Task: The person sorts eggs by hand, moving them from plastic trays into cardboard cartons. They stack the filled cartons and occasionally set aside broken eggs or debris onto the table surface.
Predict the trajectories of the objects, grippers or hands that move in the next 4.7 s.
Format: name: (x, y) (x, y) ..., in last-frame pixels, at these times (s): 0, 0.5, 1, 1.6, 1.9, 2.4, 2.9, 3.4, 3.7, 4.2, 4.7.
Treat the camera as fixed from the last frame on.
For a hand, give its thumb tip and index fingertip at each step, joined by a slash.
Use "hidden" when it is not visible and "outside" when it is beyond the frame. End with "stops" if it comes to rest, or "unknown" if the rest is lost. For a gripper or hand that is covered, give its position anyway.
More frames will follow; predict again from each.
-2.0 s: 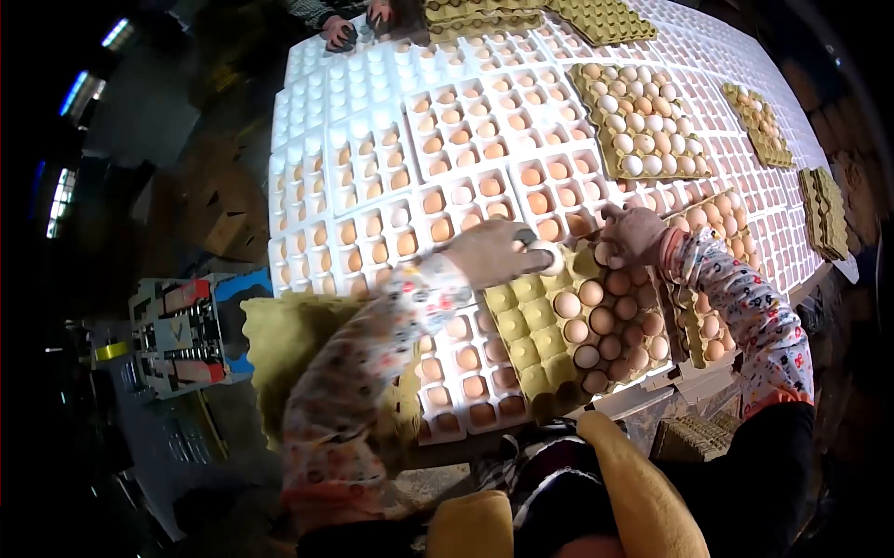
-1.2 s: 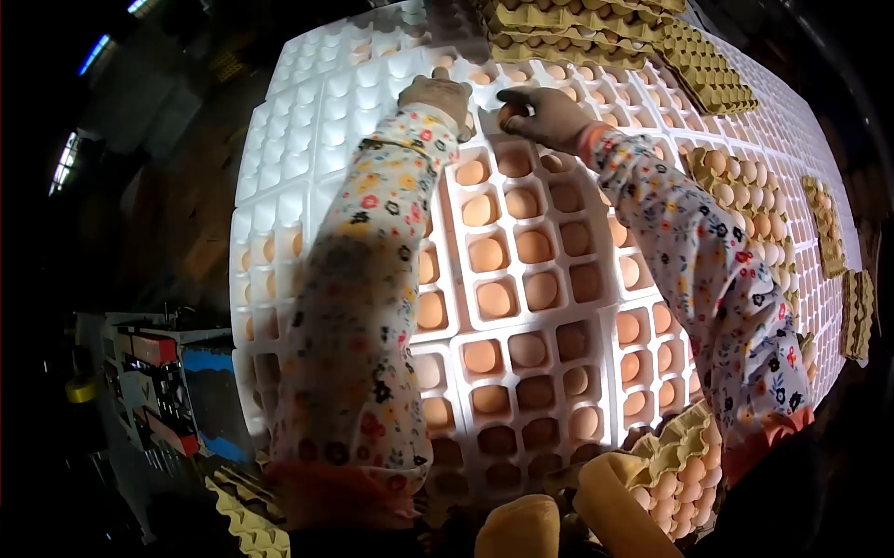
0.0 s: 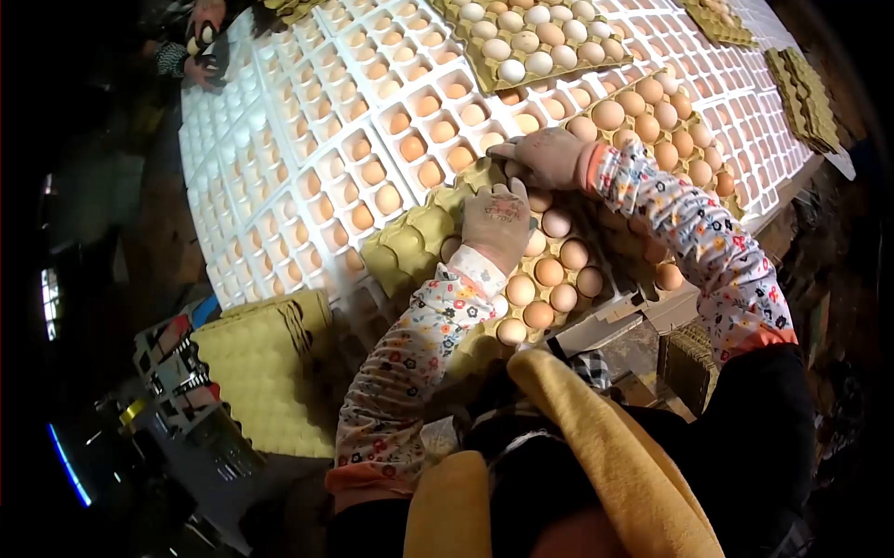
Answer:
handful of three brown eggs: (468, 244) (478, 252) (452, 255) (397, 332) (370, 354) (292, 409) (220, 165) (223, 126) (229, 124) hidden hidden
handful of brown eggs: (531, 174) (565, 159) (553, 222) (544, 255) (493, 251) (487, 248) (253, 142) (233, 106) (248, 94) hidden hidden
handful of pale brown eggs: hidden hidden hidden hidden hidden hidden hidden hidden hidden (459, 282) (495, 242)
left hand: (529, 224)/(513, 191) (496, 241)/(475, 230) (462, 269)/(441, 242) (390, 328)/(404, 311) (331, 345)/(360, 348) (270, 413)/(281, 392) (216, 180)/(219, 169) (222, 117)/(219, 116) (218, 124)/(220, 117) (241, 198)/(249, 181) (510, 250)/(503, 232)
right hand: (523, 183)/(493, 151) (538, 147)/(523, 144) (547, 210)/(521, 184) (538, 249)/(513, 230) (503, 272)/(489, 255) (454, 266)/(472, 238) (248, 139)/(262, 138) (225, 114)/(227, 109) (235, 97)/(246, 88) (557, 173)/(553, 156) (561, 239)/(532, 207)

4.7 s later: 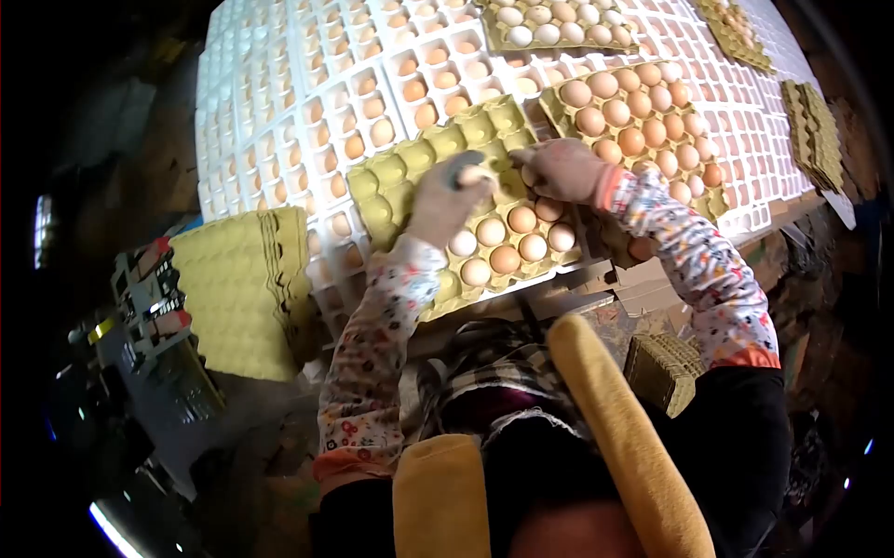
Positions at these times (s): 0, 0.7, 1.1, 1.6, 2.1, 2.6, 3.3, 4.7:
handful of pale brown eggs: (474, 179) (410, 256) (386, 226) (197, 264) (147, 167) (158, 167) (180, 120) hidden
white egg: (462, 243) (410, 231) (400, 225) (185, 265) (140, 162) (150, 159) (247, 104) (661, 140)
handful of pale eggs: (535, 174) (572, 204) (490, 218) (471, 219) (213, 101) (211, 91) (203, 82) hidden
left hand: (484, 180)/(482, 167) (407, 239)/(406, 209) (391, 209)/(407, 208) (174, 254)/(197, 244) (139, 156)/(142, 152) (143, 163)/(156, 149) (180, 123)/(173, 123) (368, 178)/(368, 140)
right hand: (537, 185)/(514, 150) (569, 199)/(538, 181) (490, 241)/(490, 228) (458, 218)/(470, 210) (216, 106)/(214, 90) (201, 94)/(204, 87) (252, 101)/(243, 92) (641, 140)/(630, 122)

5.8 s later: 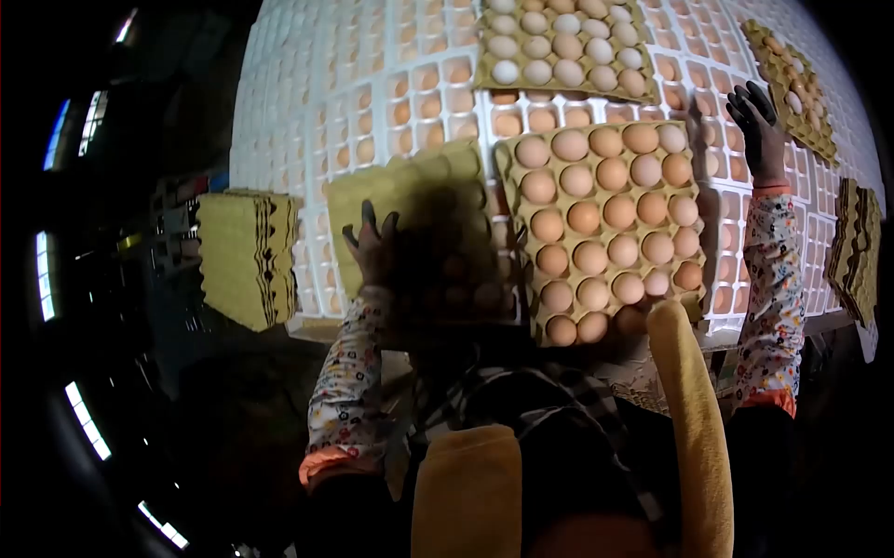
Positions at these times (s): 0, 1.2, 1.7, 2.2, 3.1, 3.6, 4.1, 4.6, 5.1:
yellow-green cardboard egg tray: (422, 237) (422, 237) (422, 237) (422, 237) (422, 237) (422, 237) (424, 235) (303, 275) (240, 248)
pair of brown eggs: hidden (441, 291) (458, 319) (392, 261) outside hidden hidden hidden hidden
handful of three eggs: hidden (410, 329) (422, 323) (243, 285) (273, 15) hidden hidden hidden hidden
left hand: (396, 229)/(389, 213) (433, 319)/(423, 284) (453, 311)/(437, 288) (268, 245)/(298, 241) (284, 17)/(280, 6) (237, 96)/(233, 77) (352, 304)/(330, 280) (238, 337)/(234, 324) (229, 331)/(232, 315)
right hand: (752, 104)/(742, 91) (449, 281)/(443, 249) (468, 314)/(471, 262) (430, 242)/(422, 224) outside (379, 102)/(399, 73) (452, 268)/(478, 231) (430, 314)/(426, 287) (237, 181)/(228, 171)

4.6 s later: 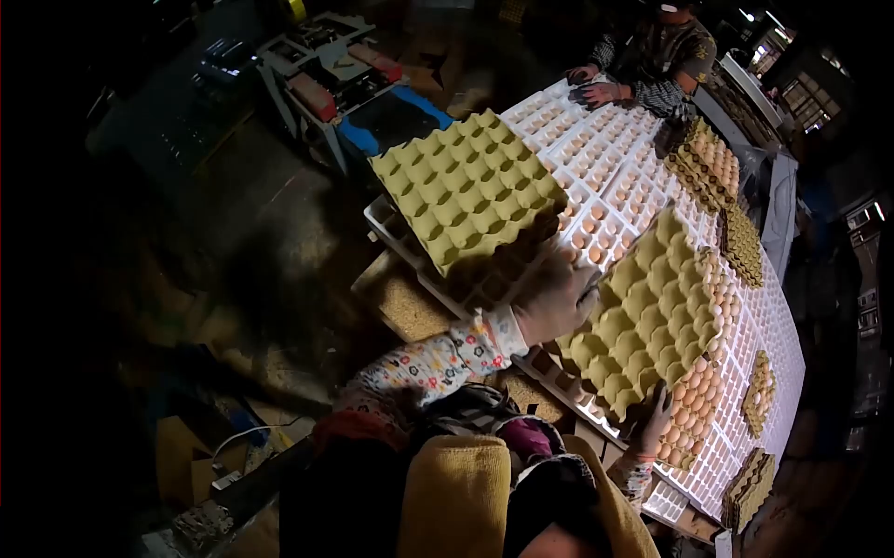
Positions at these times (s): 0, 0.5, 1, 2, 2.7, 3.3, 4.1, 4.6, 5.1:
yellow-green cardboard egg tray: (643, 318) (457, 182) (464, 183) (317, 331) (302, 394) (387, 538) outside outside outside
thick stack of empty cardboard trays: (468, 195) (468, 208) (478, 207) (334, 322) (318, 380) (395, 514) outside outside outside
left hand: (592, 295)/(589, 280) (402, 224)/(394, 210) (436, 239)/(409, 229) (296, 415)/(268, 398) (400, 526)/(405, 523) (469, 549)/(468, 543) (584, 553)/(584, 548) outside outside/(669, 554)
right hand: (641, 397)/(666, 381) (553, 168)/(548, 150) (549, 169)/(547, 163) (451, 246)/(442, 242) (329, 320)/(332, 331) (388, 470)/(400, 466) outside outside outside

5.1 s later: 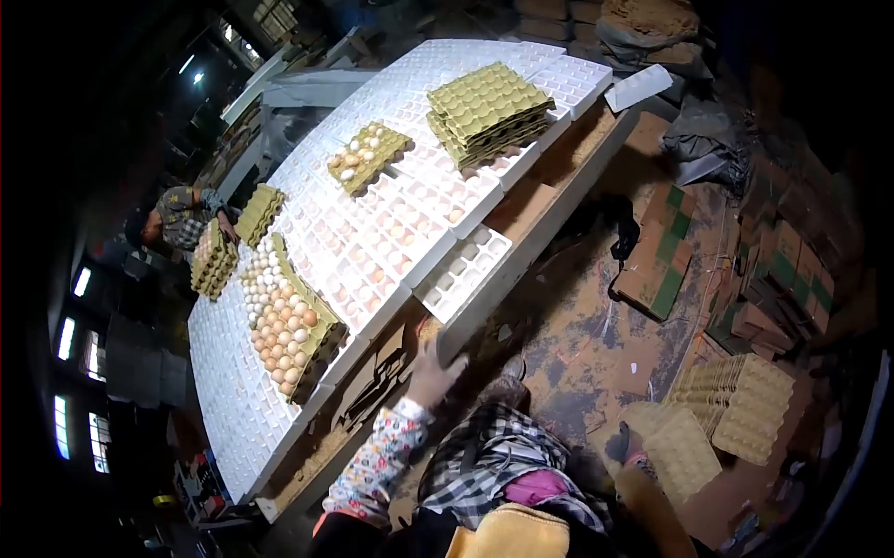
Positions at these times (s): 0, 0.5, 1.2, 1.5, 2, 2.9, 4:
smaller stack of empty cardboard trays: (486, 112) (488, 104) (476, 107) (564, 144) (695, 438) (677, 465) (677, 465)
left hand: (467, 362)/(438, 330) (483, 129)/(495, 118) (470, 140)/(479, 130) (523, 204)/(540, 198) (612, 384)/(631, 385) (423, 380)/(412, 355) (279, 358)/(266, 351)
right hand: (623, 418)/(615, 420) (607, 341)/(608, 337) (561, 243)/(574, 227) (567, 187)/(578, 188) (646, 492)/(656, 496) (643, 365)/(634, 369) (370, 178)/(370, 172)

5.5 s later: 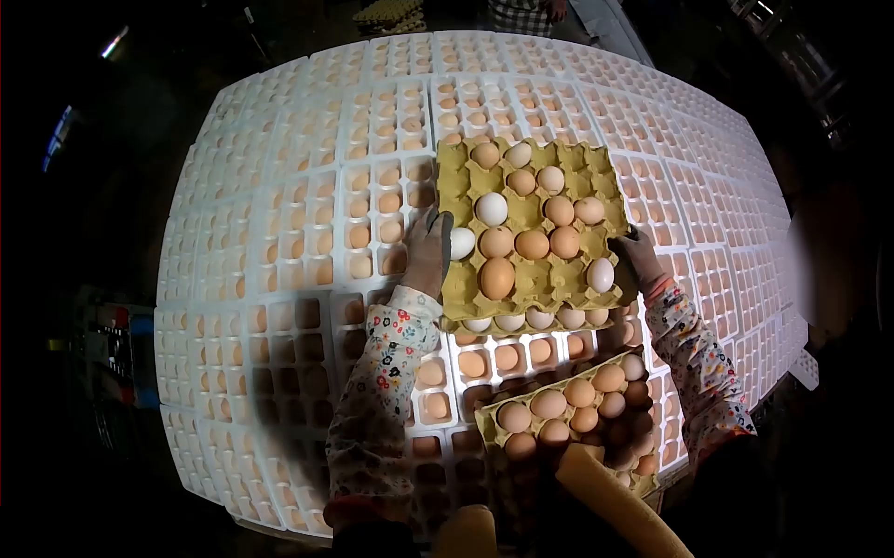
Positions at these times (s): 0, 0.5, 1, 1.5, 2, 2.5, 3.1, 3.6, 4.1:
cardboard tray full of brown eggs: (573, 432) (573, 432) (575, 433) (602, 473) (660, 532) outside outside hidden hidden
left hand: (446, 206)/(452, 199) (455, 233)/(466, 234) (476, 480)/(485, 471) (581, 521)/(575, 500) (672, 547)/(668, 530) outside outside (623, 513)/(614, 499) (412, 239)/(416, 243)
right hand: (614, 234)/(608, 229) (610, 261)/(600, 257) (658, 451)/(647, 440) (673, 480)/(667, 440) outside/(664, 546) outside outside (730, 504)/(733, 494) (633, 264)/(621, 251)

